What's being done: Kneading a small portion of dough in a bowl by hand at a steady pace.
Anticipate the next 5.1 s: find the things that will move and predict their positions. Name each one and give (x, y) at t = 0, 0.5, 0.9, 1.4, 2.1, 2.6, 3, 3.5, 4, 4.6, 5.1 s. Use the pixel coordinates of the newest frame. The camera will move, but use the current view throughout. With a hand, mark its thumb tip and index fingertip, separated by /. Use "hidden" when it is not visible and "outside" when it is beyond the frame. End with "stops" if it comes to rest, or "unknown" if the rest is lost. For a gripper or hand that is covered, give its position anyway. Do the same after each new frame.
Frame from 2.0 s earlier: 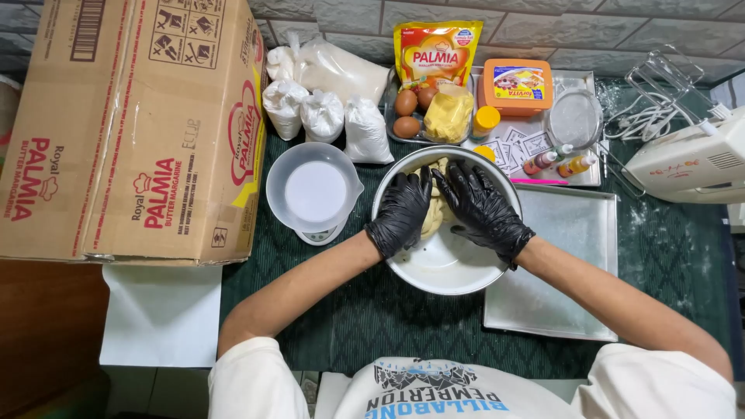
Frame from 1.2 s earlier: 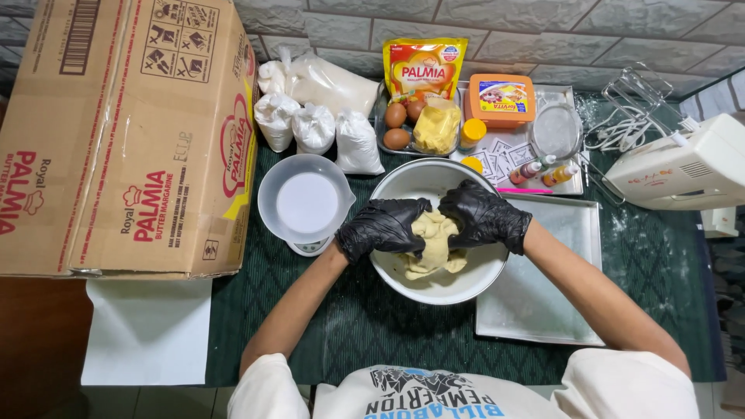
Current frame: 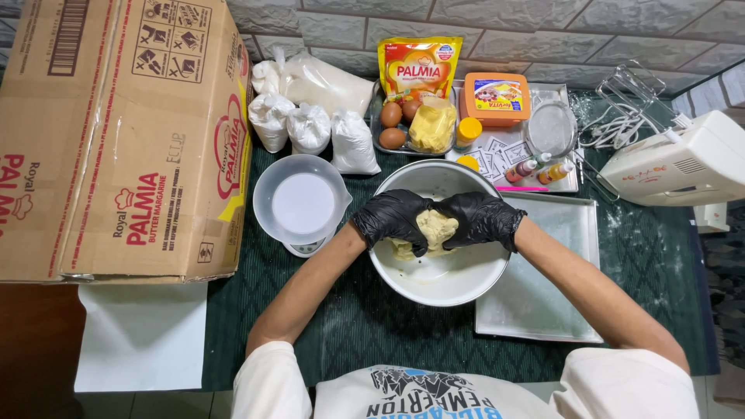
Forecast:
pale yellow dough: (431, 230) (430, 236) (428, 236) (430, 226) (433, 225) (426, 216) (422, 208) (423, 211) (422, 212) (420, 223) (420, 222)
left hand: (428, 257)/(432, 215) (425, 248)/(424, 199) (412, 260)/(429, 205) (419, 251)/(430, 188) (424, 245)/(426, 191) (415, 237)/(407, 184) (416, 232)/(406, 173) (415, 229)/(409, 173) (417, 226)/(407, 180) (416, 231)/(409, 198) (412, 241)/(411, 196)
right hand: (442, 255)/(435, 212) (444, 247)/(442, 206) (449, 273)/(428, 201) (434, 192)/(434, 202) (434, 242)/(437, 191) (441, 241)/(444, 199) (440, 213)/(443, 196) (434, 231)/(438, 191) (437, 230)/(435, 198) (431, 232)/(434, 202) (444, 256)/(441, 212)

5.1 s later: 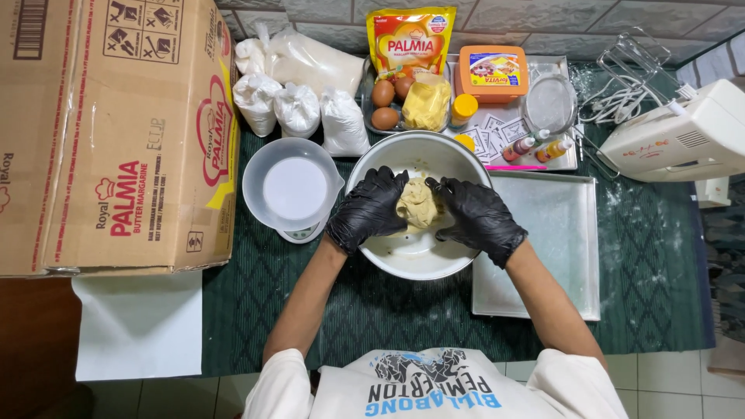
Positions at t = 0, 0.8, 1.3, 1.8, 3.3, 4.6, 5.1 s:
right hand: (442, 237)/(439, 193) (429, 222)/(430, 189) (432, 221)/(437, 192) (432, 217)/(436, 191) (511, 193)/(521, 186) (495, 175)/(513, 189) (503, 178)/(502, 178)

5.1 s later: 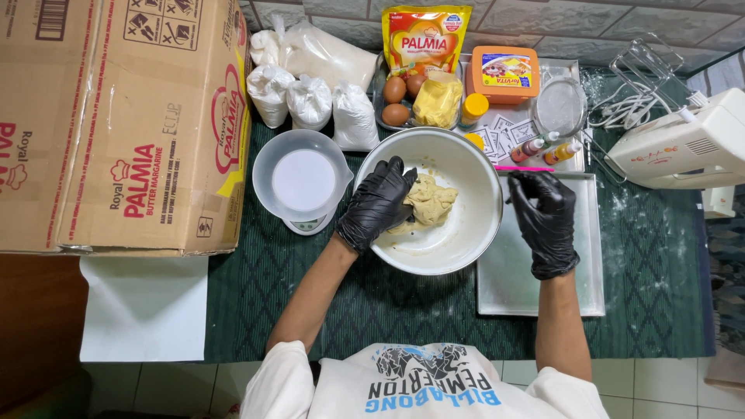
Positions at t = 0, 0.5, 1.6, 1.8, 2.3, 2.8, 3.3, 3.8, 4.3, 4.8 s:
left hand: (416, 209)/(416, 170) (410, 230)/(411, 169) (406, 223)/(412, 160) (414, 233)/(414, 181) (414, 187)/(406, 158) (407, 225)/(411, 163) (420, 222)/(410, 182) (415, 211)/(408, 168) (413, 236)/(415, 160) (419, 222)/(415, 186)
right hand: (511, 175)/(510, 175) (432, 215)/(442, 196) (416, 205)/(422, 180) (441, 219)/(439, 191) (439, 215)/(427, 160) (424, 216)/(426, 180) (435, 206)/(430, 169) (439, 241)/(431, 166) (433, 216)/(437, 186) (431, 214)/(430, 195)

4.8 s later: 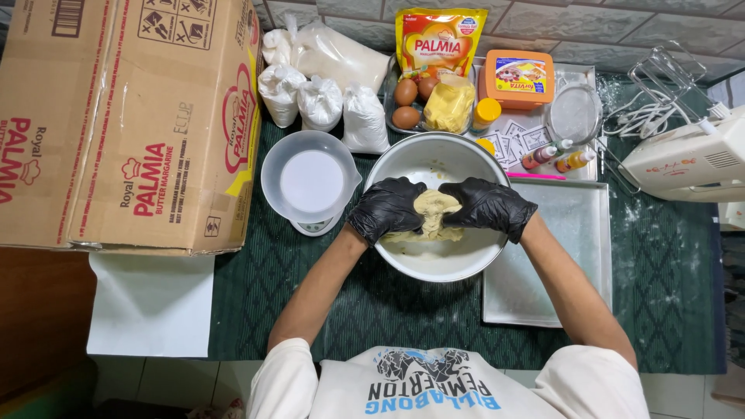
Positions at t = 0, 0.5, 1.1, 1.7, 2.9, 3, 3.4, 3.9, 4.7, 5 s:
pale yellow dough: (433, 213) (433, 197) (433, 205) (430, 198) (430, 194) (430, 194) (431, 201) (433, 198) (433, 214) (432, 216)
left hand: (426, 228)/(423, 191) (426, 192)/(426, 167) (418, 227)/(423, 175) (422, 180)/(417, 176) (435, 189)/(415, 186) (434, 192)/(417, 189) (426, 187)/(415, 193) (419, 213)/(428, 165) (419, 223)/(430, 185) (421, 224)/(424, 190)
right hand: (439, 220)/(438, 201) (446, 235)/(440, 168) (444, 223)/(439, 185) (443, 196)/(441, 188) (435, 194)/(436, 195) (434, 194)/(438, 194) (442, 188)/(438, 175) (442, 204)/(440, 173) (453, 223)/(445, 191) (450, 225)/(441, 190)

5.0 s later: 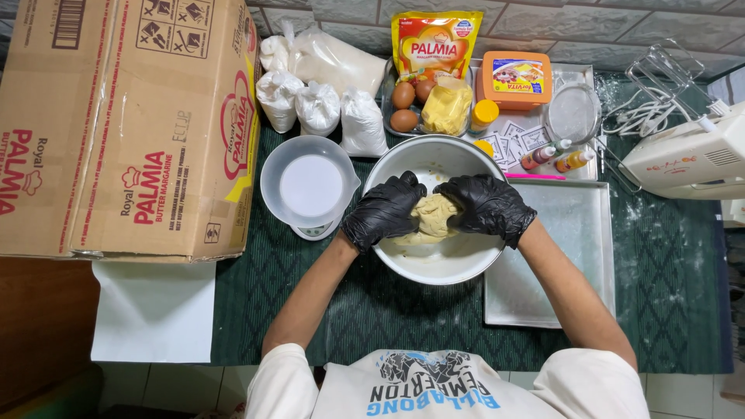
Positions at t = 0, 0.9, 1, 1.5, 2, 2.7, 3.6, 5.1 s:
pale yellow dough: (432, 216) (432, 200) (430, 201) (436, 225) (429, 196) (433, 216) (436, 209) (428, 208)
left hand: (420, 225)/(423, 190) (431, 225)/(427, 170) (424, 236)/(427, 169) (432, 245)/(430, 193) (430, 205)/(422, 175) (433, 231)/(424, 183) (422, 223)/(428, 179) (426, 174)/(417, 191)
right hand: (450, 226)/(441, 191) (434, 221)/(432, 178) (436, 226)/(430, 178) (449, 235)/(449, 208) (448, 211)/(439, 172) (447, 232)/(446, 202) (442, 225)/(452, 200) (442, 203)/(446, 184)

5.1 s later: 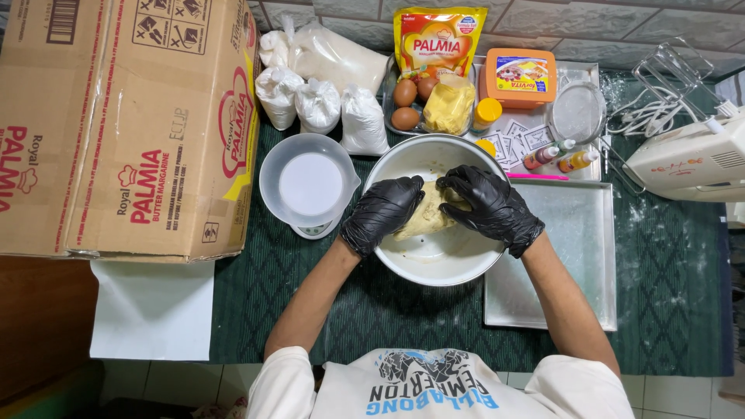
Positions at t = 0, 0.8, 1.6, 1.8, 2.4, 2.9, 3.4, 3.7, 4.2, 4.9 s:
left hand: (426, 175)/(417, 192) (420, 240)/(420, 172) (416, 206)/(420, 177) (420, 203)/(421, 177) (417, 240)/(421, 178) (422, 230)/(427, 194) (425, 214)/(421, 179) (426, 234)/(424, 170) (432, 225)/(418, 186) (420, 232)/(421, 169)
right hand: (442, 205)/(446, 185) (444, 217)/(439, 177) (450, 207)/(450, 185) (452, 217)/(449, 183) (443, 227)/(442, 182) (444, 237)/(451, 206) (444, 205)/(448, 188) (437, 227)/(439, 178) (449, 221)/(449, 193) (445, 223)/(443, 183)

